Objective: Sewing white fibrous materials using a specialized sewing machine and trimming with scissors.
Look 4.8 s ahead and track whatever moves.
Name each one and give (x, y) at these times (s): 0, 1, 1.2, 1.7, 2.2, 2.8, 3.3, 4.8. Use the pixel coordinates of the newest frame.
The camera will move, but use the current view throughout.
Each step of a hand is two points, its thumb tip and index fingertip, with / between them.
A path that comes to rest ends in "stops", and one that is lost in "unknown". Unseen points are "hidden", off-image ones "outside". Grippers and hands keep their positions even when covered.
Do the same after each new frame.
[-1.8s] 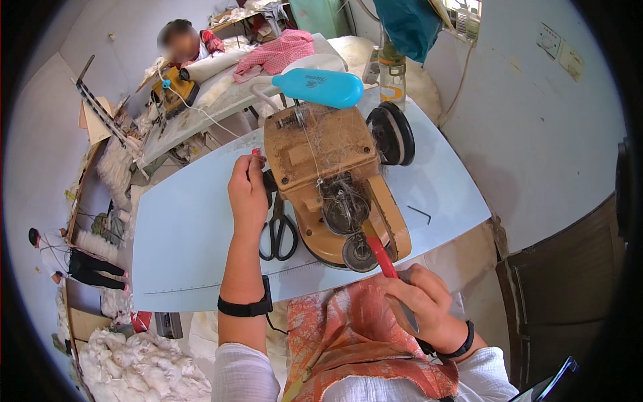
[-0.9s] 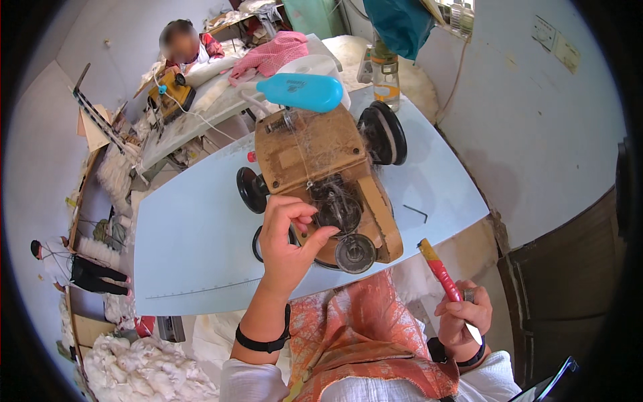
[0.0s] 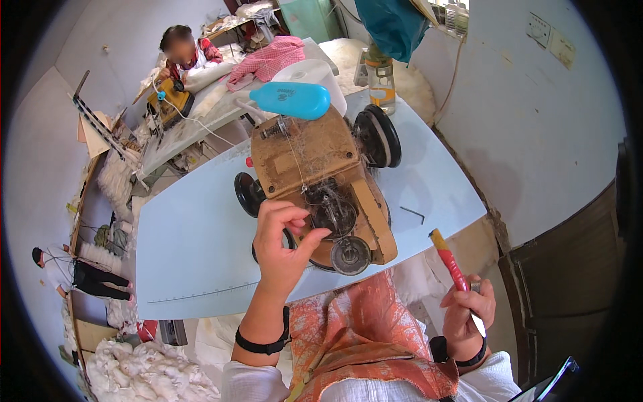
red-handled tweezers: (458, 280) (362, 366) (333, 360) (225, 259) (231, 254) (204, 266) stops
small black hex key: (414, 213) (414, 213) (414, 213) (417, 212) (418, 224) (437, 222) (361, 287) (337, 187)
left hand: (323, 231)/(302, 215) (351, 342)/(351, 332) (315, 328)/(313, 319) (228, 269)/(226, 269) (231, 265)/(226, 262) (255, 274)/(247, 263) (358, 304)/(349, 305) (247, 206)/(242, 197)
right hand: (456, 296)/(454, 294) (396, 368)/(384, 362) (377, 347)/(365, 340) (430, 213)/(431, 208) (427, 229)/(425, 220) (455, 214)/(455, 210) (377, 270)/(378, 262) (373, 180)/(364, 171)

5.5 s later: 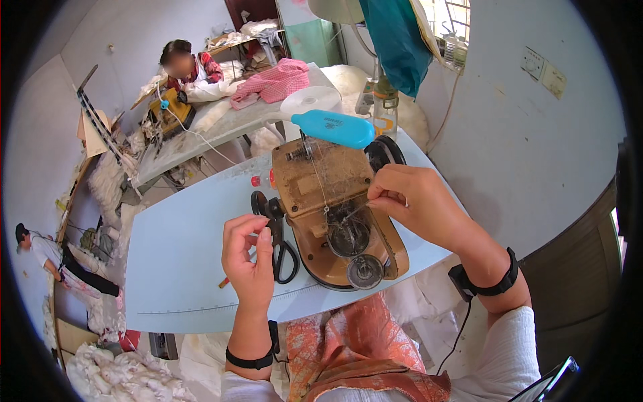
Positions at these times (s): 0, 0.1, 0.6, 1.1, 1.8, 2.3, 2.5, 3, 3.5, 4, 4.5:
small black hex key: (355, 211) (356, 212) (355, 211) (353, 210) (356, 200) (357, 252) (342, 222) (345, 215) (341, 211) (337, 208) (334, 205)
left hand: (264, 230)/(263, 223) (264, 231)/(263, 224) (258, 243)/(257, 238) (246, 259)/(245, 255) (254, 269)/(246, 258) (344, 270)/(341, 264) (326, 235)/(322, 232) (332, 221)/(327, 214) (342, 233)/(333, 229) (347, 236)/(339, 234) (316, 197)/(308, 193)
right hand: (376, 202)/(378, 195) (377, 206)/(378, 198) (385, 209)/(369, 197) (388, 212)/(368, 194) (374, 202)/(376, 189) (356, 239)/(359, 242) (360, 217)/(362, 208) (358, 217)/(360, 209) (362, 217)/(357, 210) (363, 221)/(359, 214) (354, 215)/(355, 209)

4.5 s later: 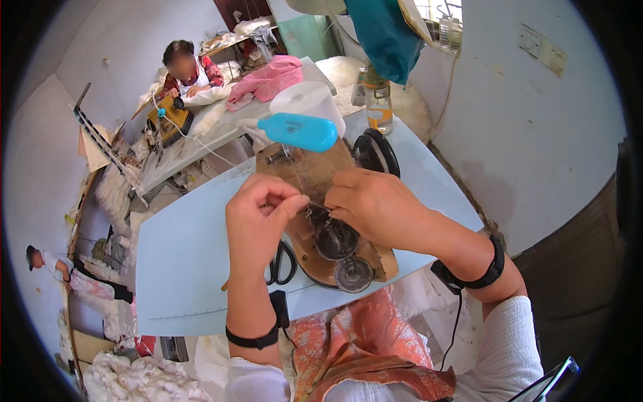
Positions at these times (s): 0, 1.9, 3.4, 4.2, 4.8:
small black hex key: (320, 206) (368, 190) (404, 190) (336, 218) (327, 216)
small black handwheel: hidden (259, 210) (253, 224) (253, 215) (253, 215)
left hand: (301, 198)/(293, 195) (248, 197)/(254, 184) (236, 186)/(246, 185) (250, 214)/(236, 196) (316, 231)/(311, 224)
right hand: (342, 215)/(343, 208) (374, 200)/(373, 195) (404, 203)/(406, 199) (351, 219)/(351, 210) (347, 216)/(344, 211)

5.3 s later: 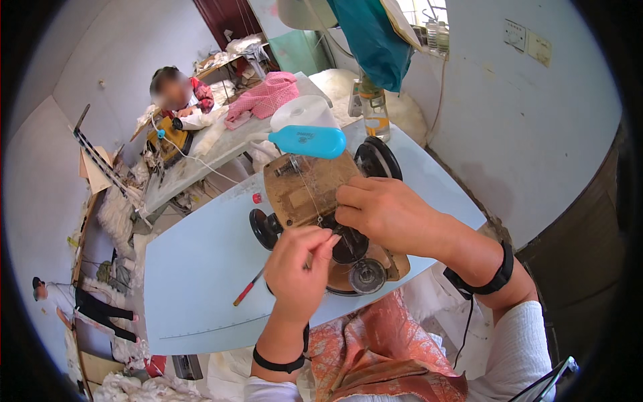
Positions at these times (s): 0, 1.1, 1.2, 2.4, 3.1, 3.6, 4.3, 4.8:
small black hex key: hidden hidden hidden hidden hidden hidden (256, 303) (245, 293)
left hand: (331, 238)/(325, 235) (323, 231)/(320, 230) (325, 231)/(320, 230) (338, 238)/(332, 236) (329, 236)/(326, 235) (319, 228)/(320, 227) (252, 298)/(254, 299) (250, 294)/(245, 294)
right hand: (355, 229)/(352, 222) (356, 223)/(351, 219) (355, 223)/(350, 219) (355, 229)/(351, 222) (351, 235)/(349, 225) (349, 226)/(343, 220) (375, 336)/(361, 331) (347, 362)/(333, 359)

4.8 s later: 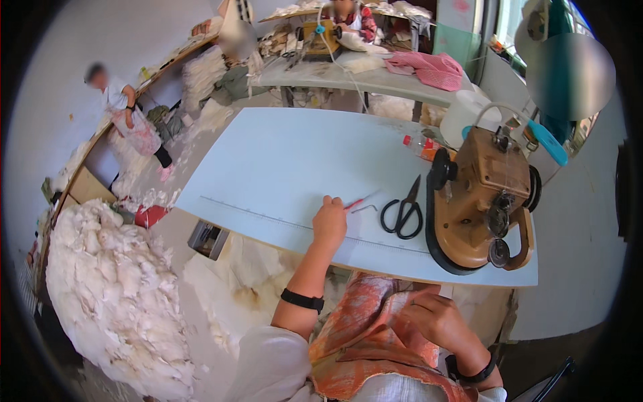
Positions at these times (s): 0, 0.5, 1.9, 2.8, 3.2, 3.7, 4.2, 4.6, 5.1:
red-handled tweezers: (354, 204) (414, 260) (414, 304) (430, 401) (455, 369) hidden hidden (512, 384) (518, 356)
black-framed eyeglasses: hidden hidden hidden hidden hidden hidden hidden (454, 367) (364, 184)
left hand: (345, 212)/(340, 209) (380, 257)/(378, 249) (201, 228)/(204, 223) (415, 272)/(420, 264) unknown
right hand: (415, 322)/(410, 313) (405, 263)/(398, 261) (405, 313)/(400, 310) outside (448, 372)/(445, 374) unknown

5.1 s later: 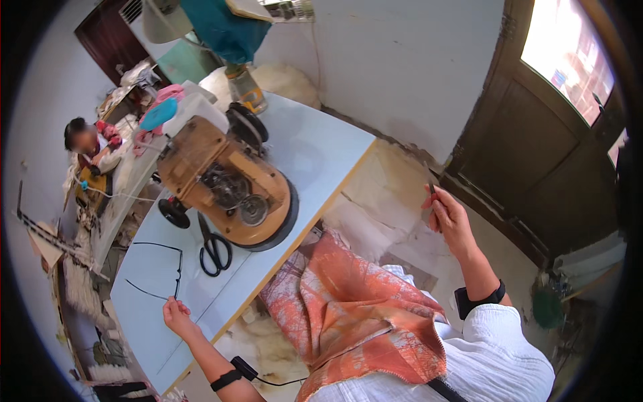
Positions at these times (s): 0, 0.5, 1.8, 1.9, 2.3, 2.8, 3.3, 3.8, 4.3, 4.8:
red-handled tweezers: (433, 201) (396, 254) (416, 243) (413, 243) (405, 244) (395, 245) (387, 246) (427, 138) (544, 37) (388, 171)
white fur pelt: (364, 213) (364, 213) (364, 213) (364, 213) (364, 213) (364, 213) (356, 205) (398, 155) (497, 164) (316, 356)
left hand: (169, 298)/(173, 300) (184, 339)/(183, 337) (319, 252)/(316, 234) (330, 227)/(325, 198) (326, 220)/(314, 176) (335, 218)/(312, 179) (335, 217)/(317, 177) (335, 210)/(326, 176) (398, 231)/(381, 200) (265, 368)/(253, 351)
right hand: (432, 202)/(424, 190) (395, 256)/(389, 252) (416, 245)/(409, 243) (413, 248)/(407, 247) (396, 246)/(393, 247) (386, 260)/(387, 258) (378, 239)/(381, 241) (412, 139)/(411, 142) (517, 26)/(491, 19) (362, 197)/(361, 196)

